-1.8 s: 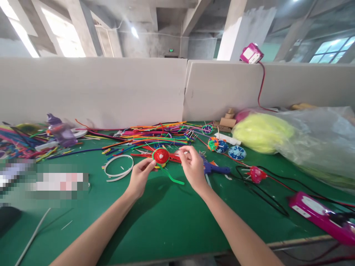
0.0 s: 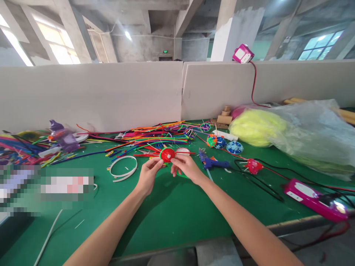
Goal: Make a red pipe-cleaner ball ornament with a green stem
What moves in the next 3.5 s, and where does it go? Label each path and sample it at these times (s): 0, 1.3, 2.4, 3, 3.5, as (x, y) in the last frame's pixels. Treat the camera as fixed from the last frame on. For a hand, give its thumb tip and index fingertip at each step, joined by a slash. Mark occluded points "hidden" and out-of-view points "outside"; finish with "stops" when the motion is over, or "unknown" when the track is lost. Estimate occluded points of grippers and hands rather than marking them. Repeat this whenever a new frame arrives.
red pipe-cleaner ball with white spokes: (168, 155) (158, 151) (164, 153) (168, 156) (157, 149)
green pipe cleaner: (179, 171) (171, 164) (174, 160) (180, 163) (170, 159)
left hand: (164, 161)/(166, 161) (159, 157)/(156, 162) (164, 160)/(164, 160) (166, 164)/(167, 162) (157, 155)/(154, 157)
right hand: (170, 159)/(169, 164) (170, 168)/(170, 164) (179, 154)/(179, 156) (185, 153)/(186, 154) (180, 158)/(181, 157)

